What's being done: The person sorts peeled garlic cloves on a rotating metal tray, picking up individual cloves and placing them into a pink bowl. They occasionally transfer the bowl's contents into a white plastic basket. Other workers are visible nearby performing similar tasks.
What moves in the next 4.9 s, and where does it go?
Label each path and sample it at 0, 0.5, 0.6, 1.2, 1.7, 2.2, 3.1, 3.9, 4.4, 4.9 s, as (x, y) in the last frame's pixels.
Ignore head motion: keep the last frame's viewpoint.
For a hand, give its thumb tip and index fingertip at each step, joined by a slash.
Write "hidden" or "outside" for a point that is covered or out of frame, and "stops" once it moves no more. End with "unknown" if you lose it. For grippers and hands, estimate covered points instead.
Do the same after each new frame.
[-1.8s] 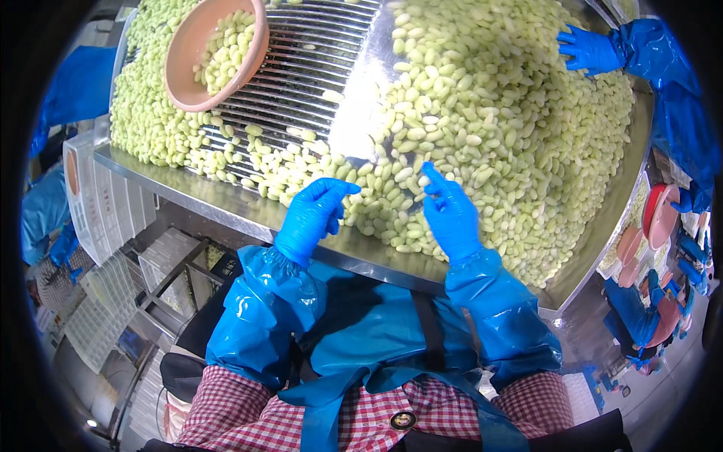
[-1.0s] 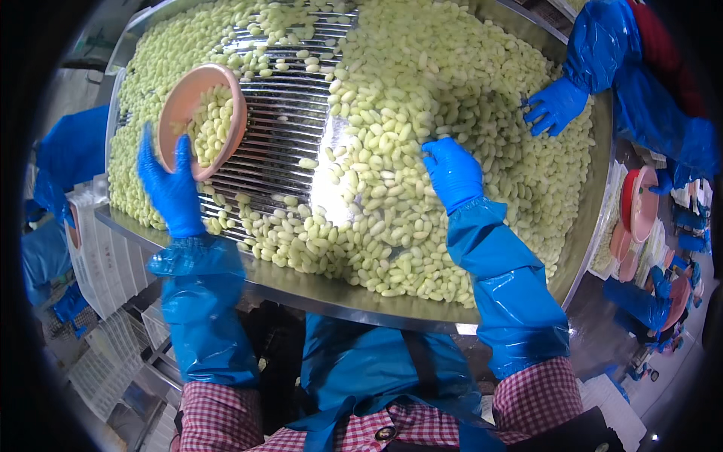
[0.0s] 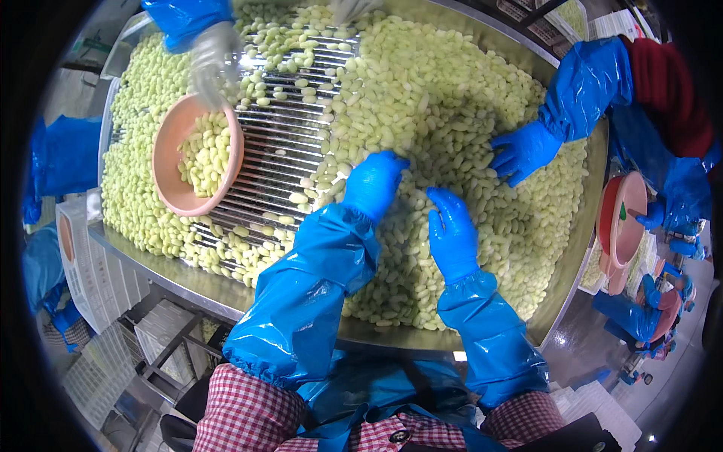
left hand: (397, 178)/(404, 165) (365, 201)/(366, 189) (349, 200)/(354, 191) (328, 133)/(325, 126) (332, 116)/(332, 125) (173, 169)/(181, 149) (257, 162)/(261, 148) (325, 226)/(337, 223) (208, 205)/(212, 184) (274, 222)/(285, 210)
right hand: (431, 210)/(430, 187) (406, 119)/(401, 113) (410, 125)/(407, 119) (357, 147)/(354, 138) (394, 189)/(397, 170) (390, 83)/(387, 72) (367, 77)/(368, 67) (388, 209)/(387, 188) (386, 155)/(383, 144) (380, 156)/(386, 152)

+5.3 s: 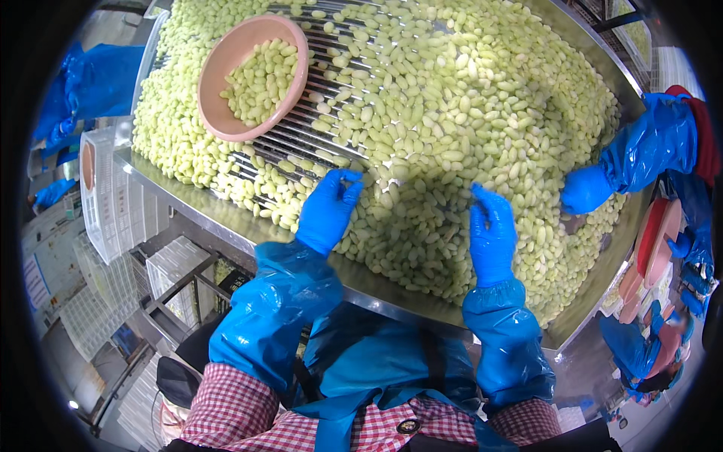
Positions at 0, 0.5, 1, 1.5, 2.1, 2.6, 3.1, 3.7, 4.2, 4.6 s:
handful of peeled garlic cloves: hidden hidden hidden hidden (378, 221) (394, 198) (410, 176) (386, 181) (364, 186) hidden
left hand: (358, 187)/(356, 176) (385, 186)/(371, 171) (366, 179)/(352, 174) (373, 175)/(355, 164) (375, 183)/(387, 188) (436, 159)/(435, 141) (426, 149)/(429, 153) (439, 145)/(431, 141) (357, 164)/(371, 158) (206, 123)/(209, 101)
right hand: (463, 213)/(463, 190) (444, 248)/(440, 221) (446, 194)/(438, 175) (437, 173)/(433, 163) (422, 201)/(425, 181) (522, 200)/(526, 182) (496, 183)/(496, 164) (459, 148)/(456, 142) (461, 142)/(457, 135) (421, 140)/(420, 129)

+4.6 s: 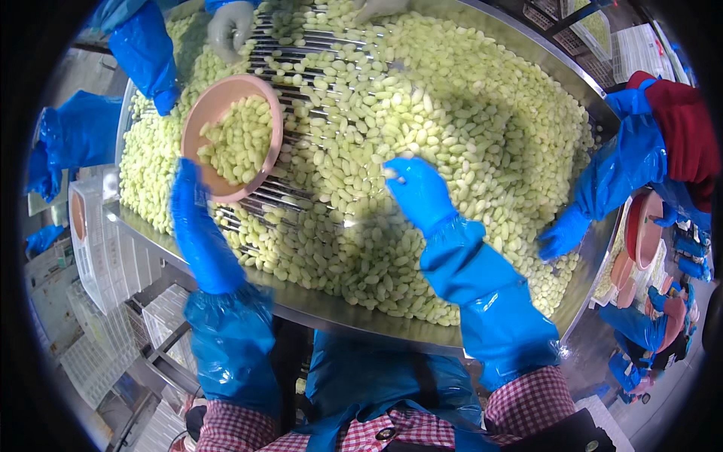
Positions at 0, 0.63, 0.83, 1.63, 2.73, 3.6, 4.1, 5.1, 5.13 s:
left hand: (190, 188)/(190, 164) (415, 139)/(407, 127) (413, 142)/(402, 136) (355, 179)/(368, 175) (335, 259)/(339, 224) (306, 235)/(306, 217) (362, 219)/(355, 212) (343, 175)/(338, 167) (344, 178)/(339, 169)
right hand: (383, 178)/(382, 168) (445, 146)/(445, 138) (428, 155)/(425, 149) (429, 141)/(424, 128) (415, 277)/(417, 239) (385, 216)/(371, 199) (367, 214)/(364, 208) (412, 209)/(403, 199) (407, 207)/(398, 197)

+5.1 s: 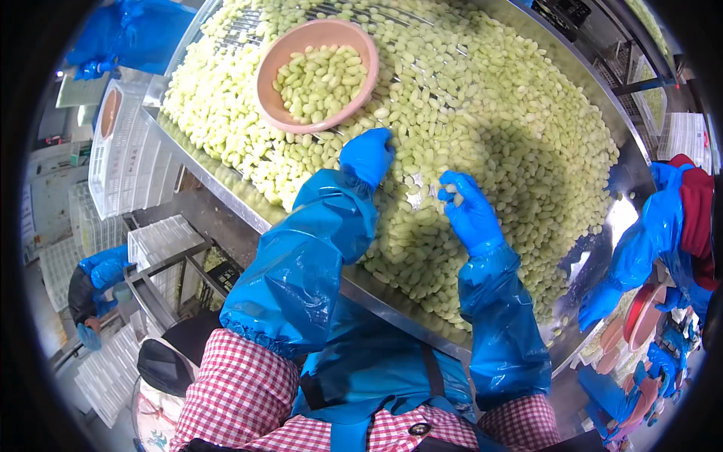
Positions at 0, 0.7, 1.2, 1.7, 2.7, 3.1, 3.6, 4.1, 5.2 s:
pair of peeled garlic cloves: (454, 193) (408, 137) (365, 92) hidden hidden hidden hidden hidden hidden
few peeled garlic cloves: hidden hidden hidden hidden hidden hidden (247, 241) (267, 293) hidden
left hand: (393, 145)/(390, 137) (340, 204)/(353, 189) (218, 139)/(229, 123) (321, 154)/(319, 143) (329, 163)/(335, 167) (320, 178)/(319, 166) (232, 246)/(247, 227) (252, 284)/(261, 276) (211, 161)/(200, 174)
right hand: (448, 184)/(441, 173) (374, 116)/(379, 115) (390, 86)/(392, 70) (476, 304)/(472, 292) (462, 329)/(462, 316) (424, 296)/(423, 277) (382, 196)/(374, 188) (311, 222)/(316, 216) (316, 218)/(302, 201)

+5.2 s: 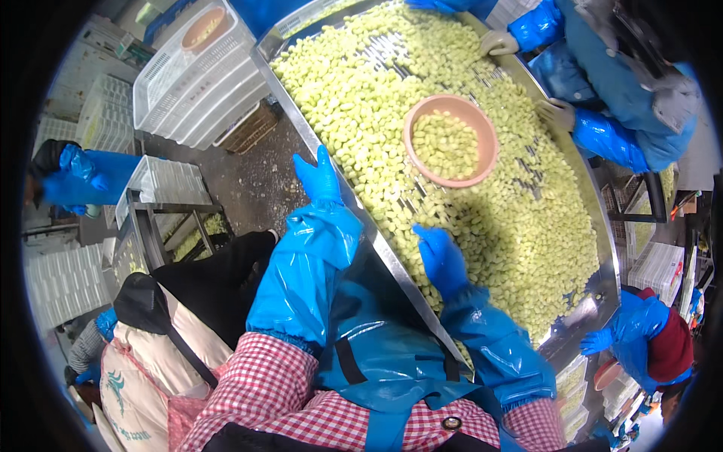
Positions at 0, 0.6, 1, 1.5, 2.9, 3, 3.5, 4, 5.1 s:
left hand: (327, 148)/(301, 151) (335, 155)/(314, 152) (334, 157)/(314, 154) (336, 156)/(319, 152) (345, 172)/(316, 169) (345, 174)/(316, 170) (296, 98)/(270, 98) (294, 99)/(270, 97) (276, 83)/(264, 79)
right hand: (422, 240)/(416, 225) (377, 160)/(379, 154) (374, 145)/(370, 128) (427, 121)/(424, 108) (375, 93)/(375, 89) (408, 91)/(407, 84) (326, 138)/(332, 115) (359, 71)/(377, 57) (440, 268)/(467, 256)

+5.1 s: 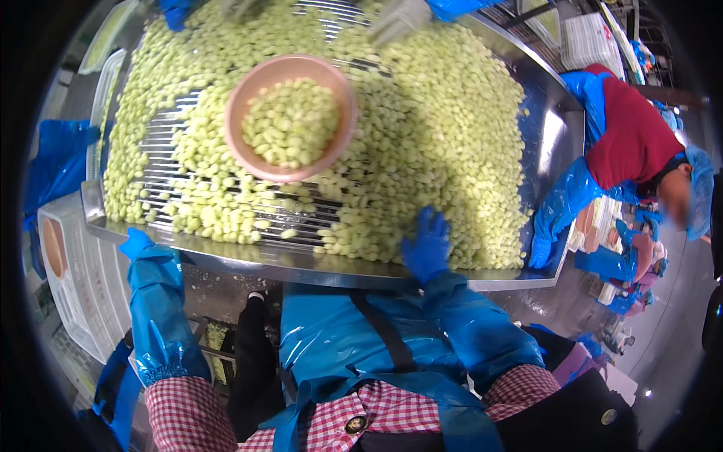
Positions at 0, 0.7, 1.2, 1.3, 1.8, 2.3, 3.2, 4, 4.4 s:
handful of peeled garlic cloves: hidden hidden hidden hidden hidden hidden hidden (403, 172) (388, 185)
left hand: (129, 223)/(120, 230) (406, 165)/(407, 149) (382, 200)/(393, 192) (376, 187)/(378, 182) (373, 170)/(368, 174) (289, 151)/(281, 133) (344, 112)/(336, 105) (383, 158)/(395, 146) (371, 173)/(380, 160)
right hand: (403, 236)/(417, 203) (413, 175)/(416, 174) (426, 185)/(418, 168) (411, 158)/(403, 143) (402, 155)/(397, 144) (459, 175)/(460, 151) (442, 132)/(439, 126) (413, 131)/(404, 119) (399, 146)/(390, 134)

